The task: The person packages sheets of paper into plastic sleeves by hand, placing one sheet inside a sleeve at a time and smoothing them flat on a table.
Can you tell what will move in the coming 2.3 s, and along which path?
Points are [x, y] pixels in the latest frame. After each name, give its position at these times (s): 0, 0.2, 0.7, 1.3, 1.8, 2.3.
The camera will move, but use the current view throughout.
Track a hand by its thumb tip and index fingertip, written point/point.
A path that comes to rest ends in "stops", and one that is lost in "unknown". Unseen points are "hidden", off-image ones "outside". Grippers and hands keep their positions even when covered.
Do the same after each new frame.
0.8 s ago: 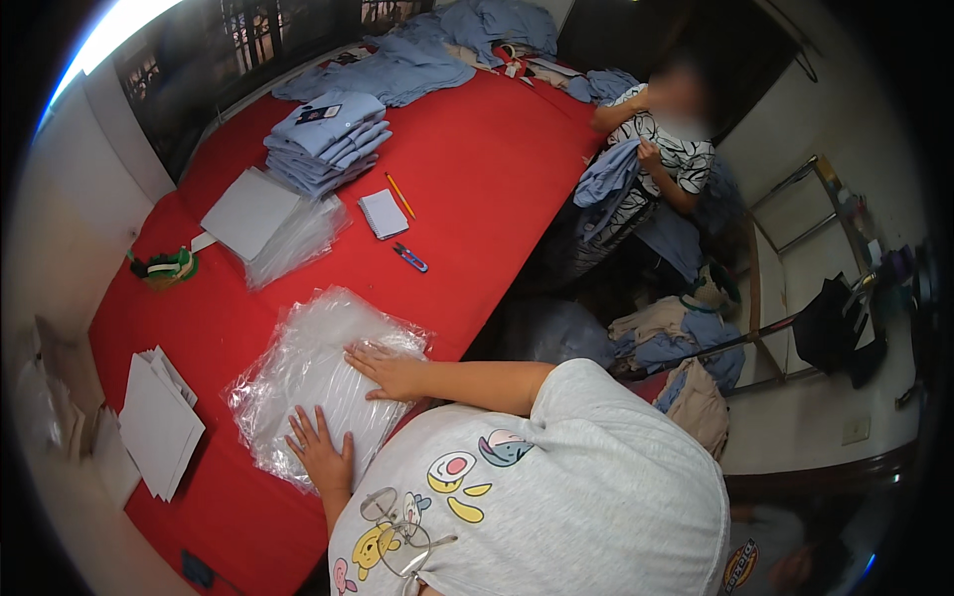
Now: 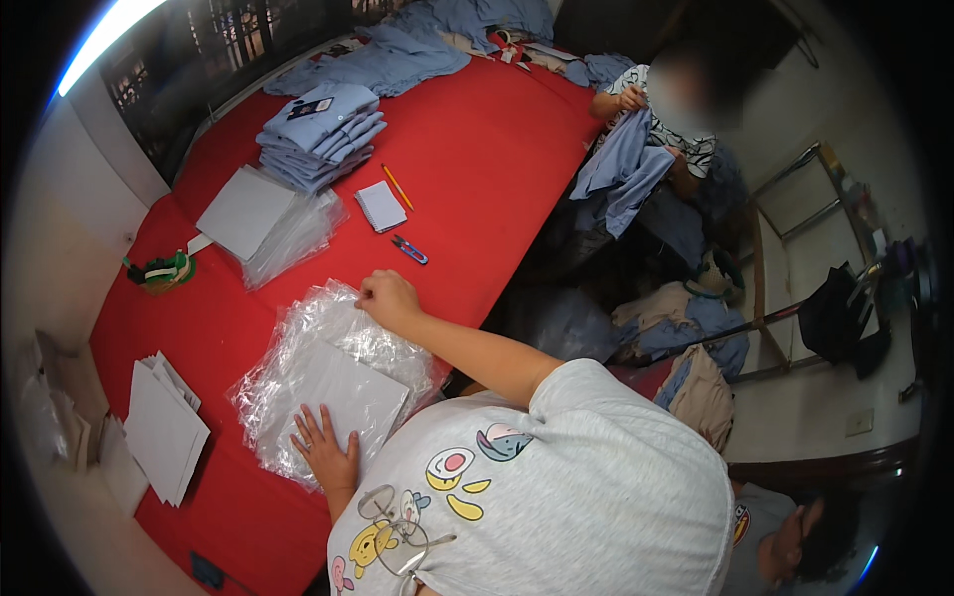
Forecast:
clear plastic sleeve: [355, 340] [348, 335] [347, 348] [350, 354] [351, 350] [348, 360]
right hand: [359, 303]/[368, 302] [376, 262]/[381, 269] [357, 325]/[354, 284] [371, 368]/[373, 360] [376, 363]/[376, 354] [376, 376]/[368, 363]

